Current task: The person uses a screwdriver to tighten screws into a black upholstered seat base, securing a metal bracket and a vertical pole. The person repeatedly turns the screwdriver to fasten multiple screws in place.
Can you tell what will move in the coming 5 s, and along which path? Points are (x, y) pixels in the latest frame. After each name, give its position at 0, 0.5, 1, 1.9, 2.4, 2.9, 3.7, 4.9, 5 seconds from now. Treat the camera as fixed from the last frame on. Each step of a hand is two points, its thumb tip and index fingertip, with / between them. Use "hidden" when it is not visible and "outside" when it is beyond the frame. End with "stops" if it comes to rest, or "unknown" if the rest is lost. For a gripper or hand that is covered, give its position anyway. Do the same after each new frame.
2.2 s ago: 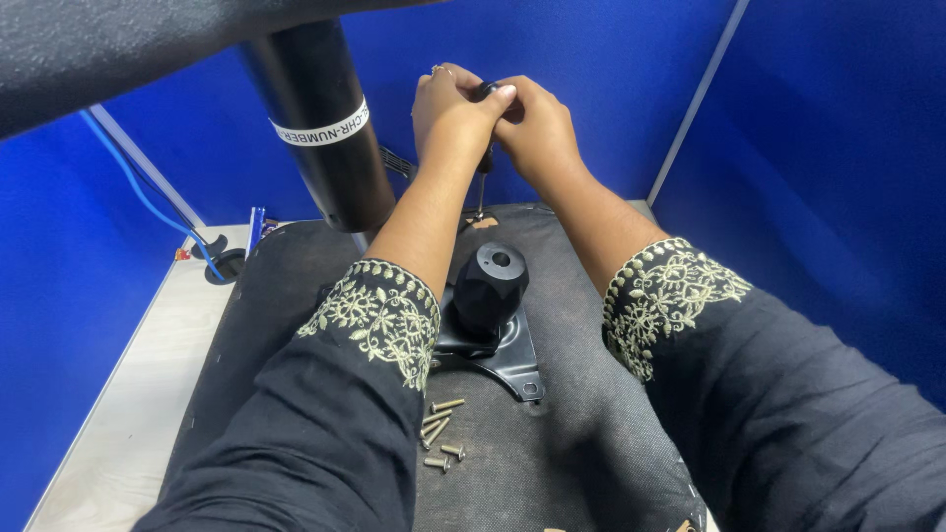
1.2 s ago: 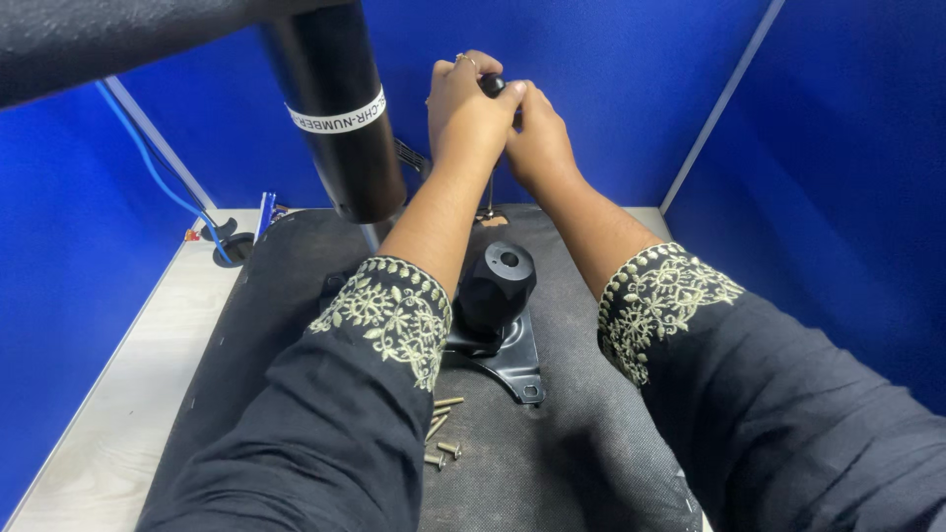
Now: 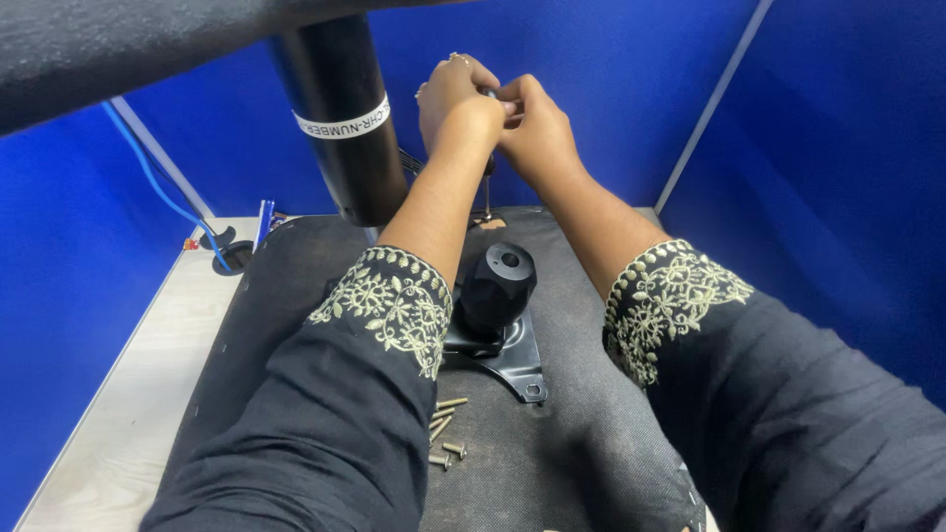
black-handled screwdriver: (489, 160) (494, 155) (490, 157) (483, 99) (492, 99) (487, 97) (493, 99) stops
left hand: (508, 108)/(494, 92) (509, 102)/(478, 88) (494, 100)/(478, 86) (502, 103)/(484, 85) (506, 100)/(475, 72) (501, 104)/(484, 89) (520, 97)/(485, 95) (524, 96)/(484, 85) (527, 96)/(487, 84)
right hand: (484, 119)/(502, 101) (494, 118)/(497, 78) (488, 118)/(498, 64) (490, 123)/(507, 79) (483, 110)/(482, 57) (487, 117)/(500, 87) (491, 121)/(506, 92) (498, 117)/(512, 93) (494, 117)/(515, 95)

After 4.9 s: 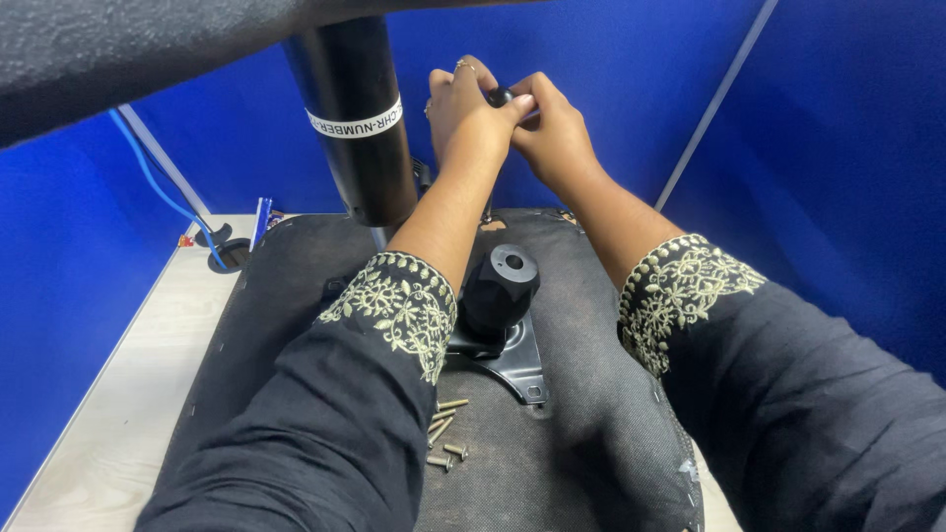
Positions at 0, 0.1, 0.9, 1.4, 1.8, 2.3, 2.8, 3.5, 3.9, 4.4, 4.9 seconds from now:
black-handled screwdriver: (500, 100) (499, 101) (495, 157) (505, 100) (494, 166) (495, 158) (498, 105) (501, 151) (499, 144) stops
left hand: (526, 102)/(488, 90) (529, 102)/(490, 89) (505, 103)/(483, 86) (525, 104)/(493, 94) (498, 102)/(496, 86) (515, 106)/(482, 92) (495, 107)/(495, 95) (525, 97)/(498, 85) (481, 92)/(482, 91) (519, 125)/(497, 99) (500, 117)/(479, 85)
right hand: (500, 122)/(514, 99) (496, 121)/(518, 101) (495, 114)/(495, 71) (499, 110)/(509, 93) (492, 119)/(495, 73) (494, 118)/(498, 97) (491, 123)/(492, 73) (503, 115)/(520, 88) (504, 107)/(488, 72) (490, 115)/(512, 87) (502, 107)/(494, 74)

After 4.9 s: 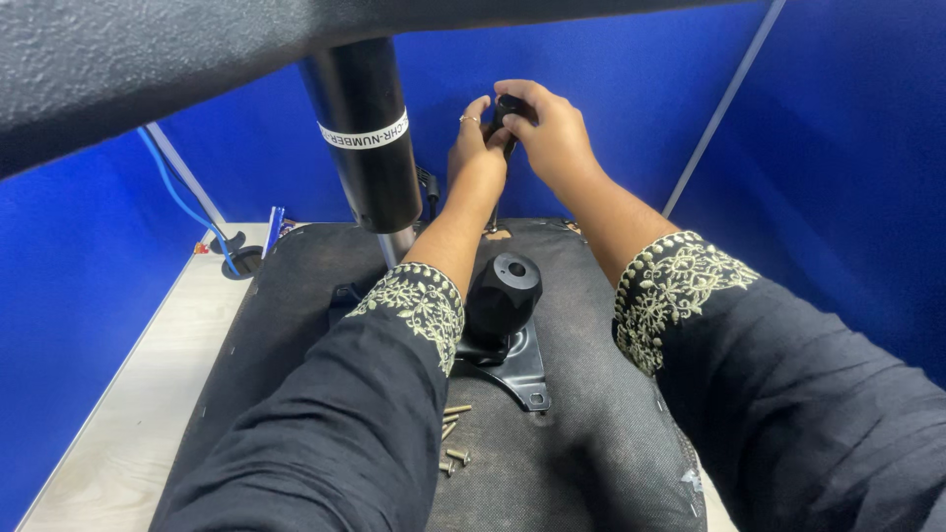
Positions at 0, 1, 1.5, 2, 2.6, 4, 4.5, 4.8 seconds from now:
black-handled screwdriver: (504, 151) (500, 134) (499, 127) (494, 127) (500, 128) (499, 131) (493, 139) (489, 137)
left hand: (507, 128)/(487, 97) (504, 134)/(485, 95) (512, 141)/(487, 124) (499, 135)/(476, 105) (512, 131)/(493, 109) (509, 139)/(482, 110) (509, 133)/(481, 120) (505, 138)/(488, 119)
right hand: (509, 118)/(501, 87) (508, 122)/(489, 84) (485, 135)/(510, 105) (505, 127)/(489, 73) (488, 132)/(503, 98) (504, 126)/(504, 94) (492, 132)/(491, 96) (479, 139)/(494, 106)

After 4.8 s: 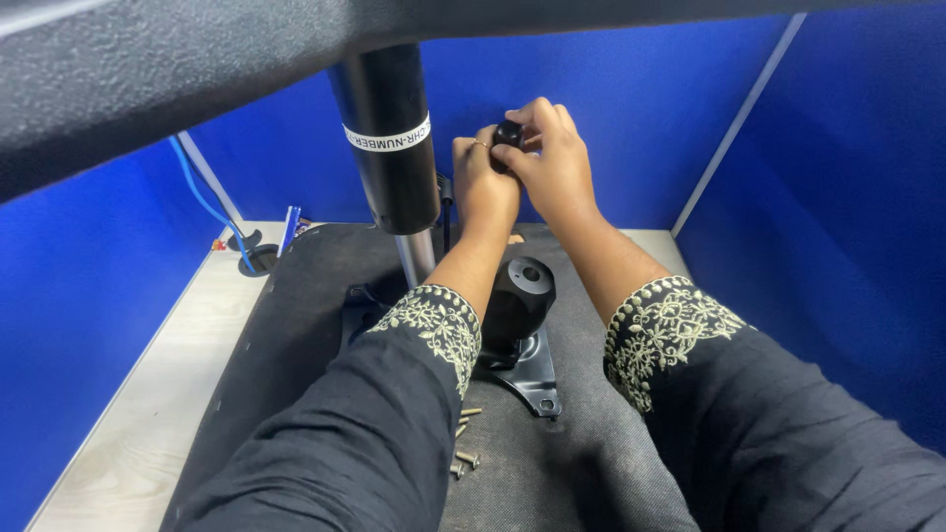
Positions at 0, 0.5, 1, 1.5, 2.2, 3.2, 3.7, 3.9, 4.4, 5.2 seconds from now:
black-handled screwdriver: (507, 148) (511, 154) (515, 166) (507, 159) (514, 167) (509, 167) (506, 176) stops
left hand: (522, 149)/(506, 130) (521, 149)/(501, 129) (522, 145)/(508, 127) (517, 141)/(499, 118) (510, 149)/(503, 132) (504, 147)/(477, 112) (513, 159)/(481, 115) (511, 157)/(476, 105) (505, 145)/(491, 126) (512, 155)/(501, 139)
right hand: (498, 150)/(514, 118) (519, 136)/(496, 100) (497, 135)/(518, 107) (505, 127)/(502, 92) (519, 134)/(513, 105) (515, 132)/(501, 99) (488, 140)/(515, 112) (498, 138)/(507, 113) (508, 130)/(495, 98) (513, 131)/(492, 104)

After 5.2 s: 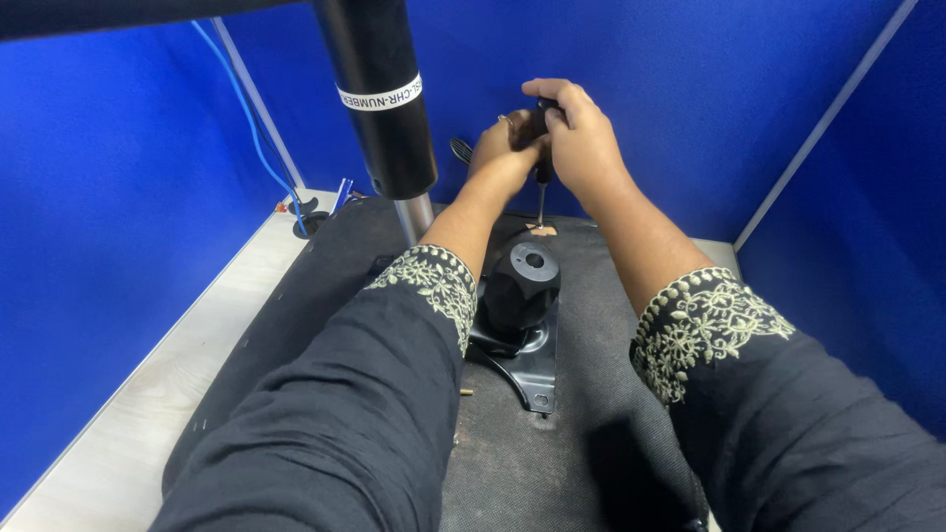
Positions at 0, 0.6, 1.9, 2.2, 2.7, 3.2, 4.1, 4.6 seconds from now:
black-handled screwdriver: (544, 160) (549, 161) (553, 156) (553, 152) (553, 151) (560, 149) stops
left hand: (552, 140)/(543, 123) (564, 146)/(540, 117) (558, 124)/(546, 111) (569, 134)/(549, 112) (557, 127)/(543, 112) (572, 139)/(554, 111) (565, 142)/(555, 126) (573, 151)/(555, 135)
right hand: (551, 114)/(532, 85) (531, 123)/(563, 100) (530, 118)/(574, 95) (544, 107)/(567, 88) (555, 122)/(551, 84) (544, 116)/(587, 92) (550, 123)/(552, 88) (540, 120)/(590, 92)

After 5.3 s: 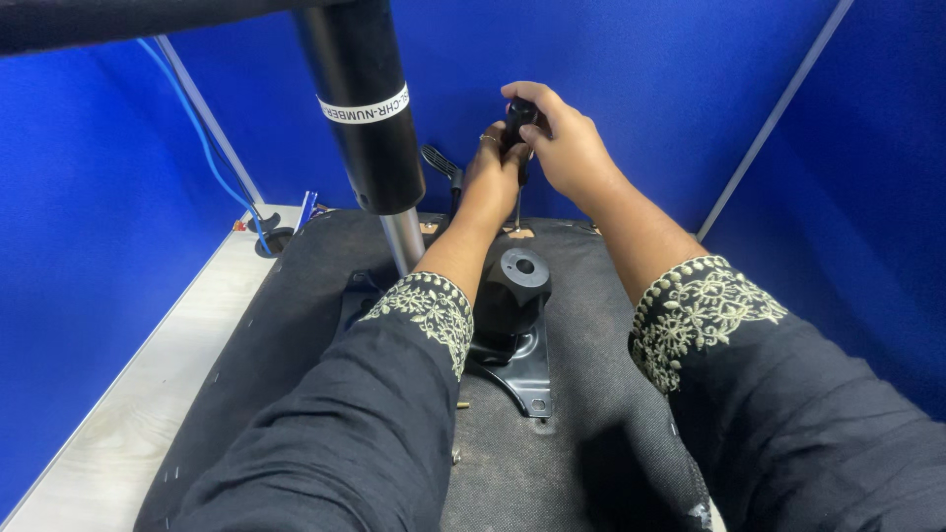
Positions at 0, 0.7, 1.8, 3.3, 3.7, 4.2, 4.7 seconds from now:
black-handled screwdriver: (522, 154) (529, 155) (531, 154) (507, 326) (579, 385) (603, 409) (610, 359)
metal screw: (517, 228) (518, 229) (517, 226) hidden (422, 397) hidden hidden
left hand: (523, 142)/(509, 125) (534, 151)/(525, 127) (541, 153)/(532, 130) (499, 335)/(504, 281) (413, 375)/(426, 360) (475, 391)/(466, 385) (467, 388)/(466, 372)
right hand: (523, 131)/(507, 90) (510, 130)/(549, 103) (521, 144)/(552, 110) (506, 341)/(532, 282) (587, 373)/(624, 325) (601, 395)/(643, 345) (596, 334)/(636, 289)

